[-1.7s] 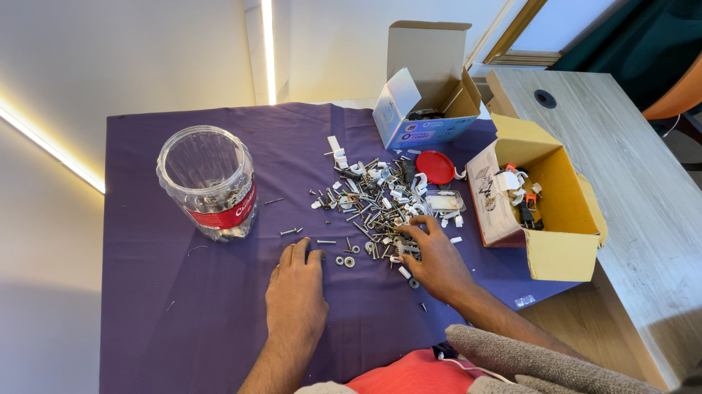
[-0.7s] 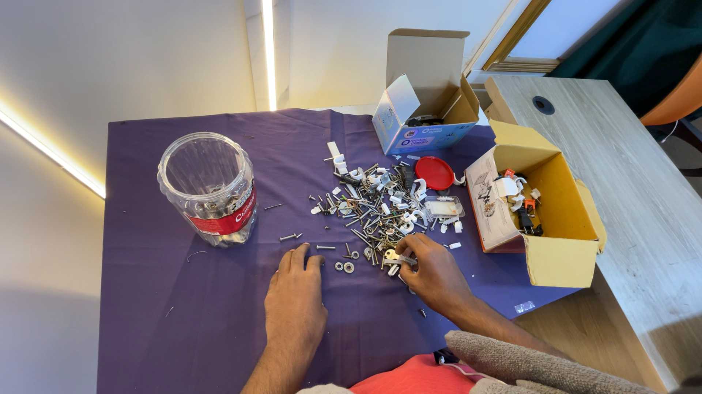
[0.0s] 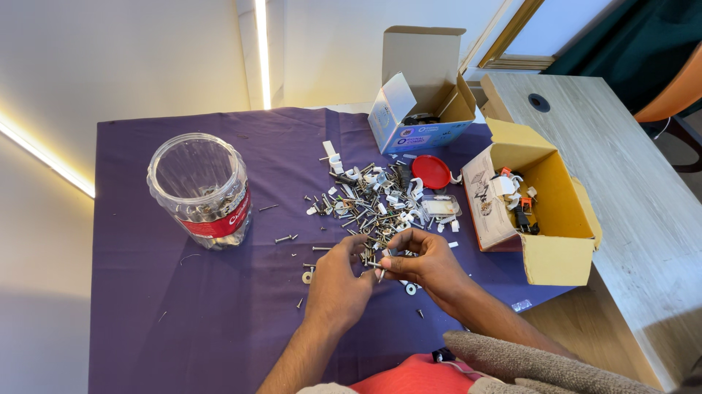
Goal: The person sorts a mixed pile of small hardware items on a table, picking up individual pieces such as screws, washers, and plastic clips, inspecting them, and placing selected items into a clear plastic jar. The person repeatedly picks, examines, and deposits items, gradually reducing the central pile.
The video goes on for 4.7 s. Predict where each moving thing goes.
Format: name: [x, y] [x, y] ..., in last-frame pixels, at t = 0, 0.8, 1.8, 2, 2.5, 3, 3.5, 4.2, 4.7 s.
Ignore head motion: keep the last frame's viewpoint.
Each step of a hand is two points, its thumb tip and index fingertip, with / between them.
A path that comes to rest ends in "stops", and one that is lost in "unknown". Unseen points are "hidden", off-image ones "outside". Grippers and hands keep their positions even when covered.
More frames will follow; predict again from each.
silver key: [381, 270] hidden [358, 287] stops
metal bracket with ring end: [387, 268] [369, 277] [351, 245] [346, 240] [361, 248] [360, 257] [363, 271] hidden hidden
left hand: [375, 274]/[362, 238] [354, 241]/[377, 248] [361, 246]/[352, 226] [359, 246]/[353, 223] [366, 251]/[363, 236] [372, 256]/[373, 252] [353, 243]/[365, 260] [373, 250]/[383, 258] [373, 252]/[373, 259]
right hand: [388, 261]/[392, 250] [379, 259]/[362, 251] [392, 261]/[384, 250] [392, 264]/[381, 255] [385, 267]/[384, 256] [391, 256]/[386, 255] [393, 251]/[387, 248] [388, 263]/[389, 261] [386, 264]/[380, 255]

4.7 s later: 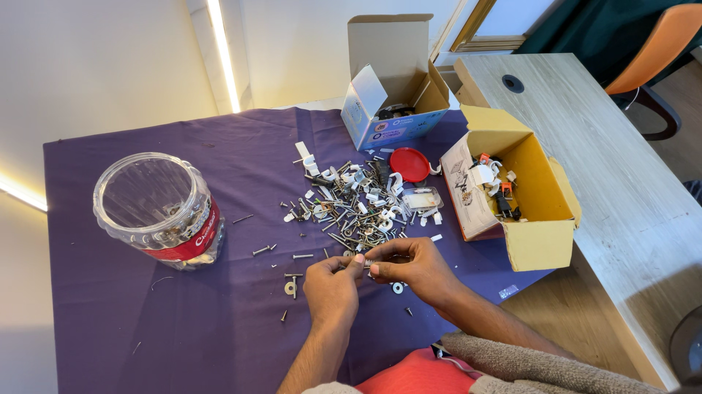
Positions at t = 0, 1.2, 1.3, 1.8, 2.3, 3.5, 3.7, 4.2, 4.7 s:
small white plastic piece: [367, 264] [425, 113] [417, 82] hidden hidden hidden hidden hidden hidden
metal bracket with ring end: hidden [347, 266] [346, 266] [356, 277] [364, 286] [358, 284] [365, 292] [368, 268] [387, 266]
small flat metal latch plate: hidden hidden hidden [342, 281] [347, 280] hidden hidden hidden [320, 295]
left hand: [358, 255]/[359, 262] [331, 269]/[342, 256] [331, 268]/[342, 256] [362, 280]/[358, 260] [353, 279]/[358, 265] [350, 277]/[357, 272] [362, 281]/[363, 279] [347, 265]/[356, 263] [323, 272]/[336, 277]
right hand: [372, 267]/[366, 258] [445, 120]/[427, 116] [443, 102]/[426, 103] [366, 267]/[359, 259] [377, 280]/[371, 275] [371, 281]/[369, 273] [374, 296]/[372, 287] [371, 283]/[367, 265] [389, 256]/[374, 244]

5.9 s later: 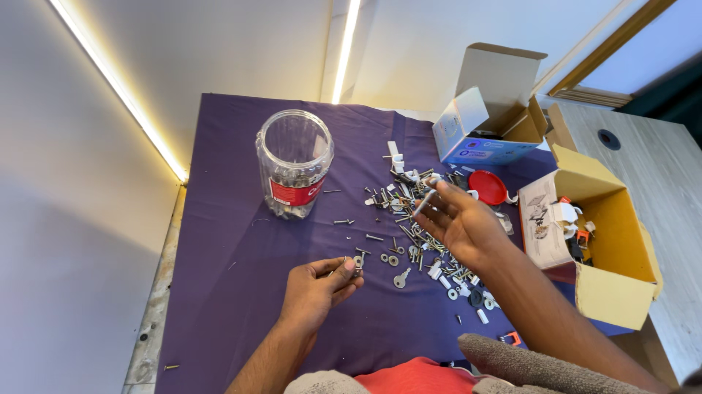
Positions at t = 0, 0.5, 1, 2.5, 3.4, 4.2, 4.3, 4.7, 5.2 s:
small flat metal latch plate: [355, 268] [344, 273] [360, 276] [400, 275] [402, 277] [403, 276] [402, 276] [398, 275] [317, 143]
left hand: [349, 260]/[354, 263] [338, 255]/[345, 262] [359, 267]/[356, 251] [394, 260]/[398, 272] [402, 251]/[397, 272] [402, 246]/[394, 267] [402, 249]/[391, 268] [392, 257]/[389, 254] [346, 270]/[357, 264]
right hand: [443, 184]/[431, 186] [349, 137]/[352, 114] [366, 280]/[351, 254] [399, 268]/[403, 255] [406, 247]/[408, 278] [411, 242]/[404, 273] [408, 243]/[400, 273] [399, 237]/[393, 242] [322, 153]/[327, 133]

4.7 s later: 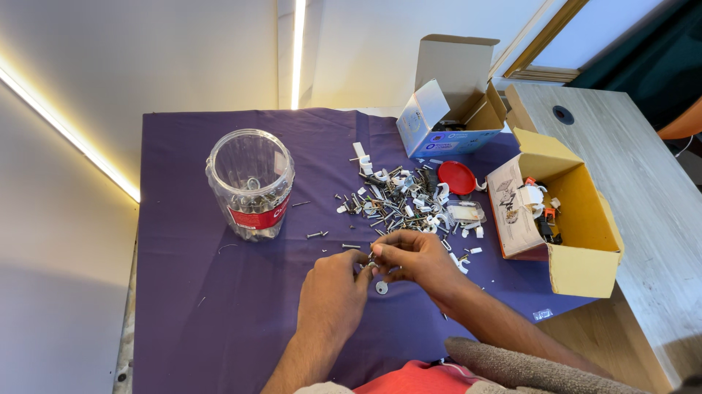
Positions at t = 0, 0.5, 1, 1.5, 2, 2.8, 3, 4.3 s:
small flat metal latch plate: [381, 286] [276, 166] hidden hidden hidden hidden hidden hidden
small metal eye screw: [371, 262] hidden hidden hidden [364, 292] [366, 273] [360, 272] hidden
left hand: [372, 268]/[368, 265] [327, 289]/[337, 279] [320, 302]/[338, 279] [344, 292]/[331, 227] [361, 287]/[356, 239] [363, 279]/[359, 278] [359, 275]/[353, 270] [335, 242]/[337, 226]
right hand: [376, 247]/[371, 251] [282, 176]/[285, 153] [314, 193]/[313, 178] [362, 299]/[347, 282] [366, 297]/[368, 292] [373, 266]/[369, 288] [370, 256]/[370, 288] [391, 273]/[391, 259]

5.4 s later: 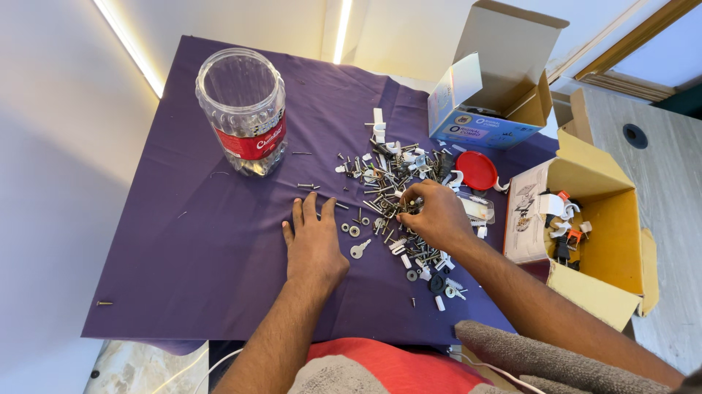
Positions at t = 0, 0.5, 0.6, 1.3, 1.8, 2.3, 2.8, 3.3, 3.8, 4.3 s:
long dark screw: [408, 206] [419, 188] [426, 180] [428, 190] [427, 211] [403, 220] [397, 227] [393, 220] [408, 210] [401, 218]
left hand: [327, 258]/[327, 197] [325, 253]/[329, 196] [323, 253]/[330, 194] [321, 258]/[324, 190] [330, 245]/[342, 178] [380, 201]/[405, 215] [373, 209]/[399, 222] [367, 207]/[398, 217] [373, 222]/[393, 216] [393, 217]/[403, 220]
right hand: [400, 218]/[405, 203] [414, 194]/[417, 184] [422, 183]/[420, 175] [422, 194]/[423, 189] [432, 200]/[423, 199] [408, 214]/[395, 205] [396, 224]/[382, 210] [383, 223]/[390, 221] [410, 211]/[393, 200] [398, 213]/[413, 214]

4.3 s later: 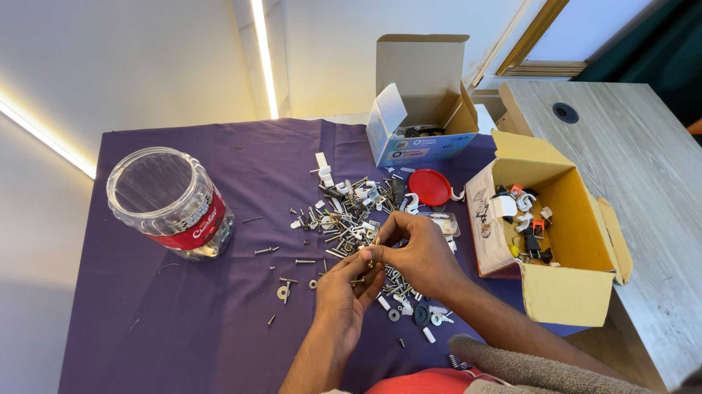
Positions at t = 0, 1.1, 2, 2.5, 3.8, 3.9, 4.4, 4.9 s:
left hand: [363, 253]/[374, 253] [354, 244]/[353, 242] [197, 210]/[197, 218] [162, 182]/[207, 193] [352, 250]/[369, 242] [354, 252]/[366, 243] [357, 238]/[362, 250] [361, 247]/[360, 246]
right hand: [364, 252]/[380, 248] [368, 251]/[373, 243] [365, 258]/[357, 243] [369, 264]/[358, 256] [372, 248]/[371, 244] [373, 247]/[369, 241] [379, 234]/[375, 254] [377, 237]/[366, 239]

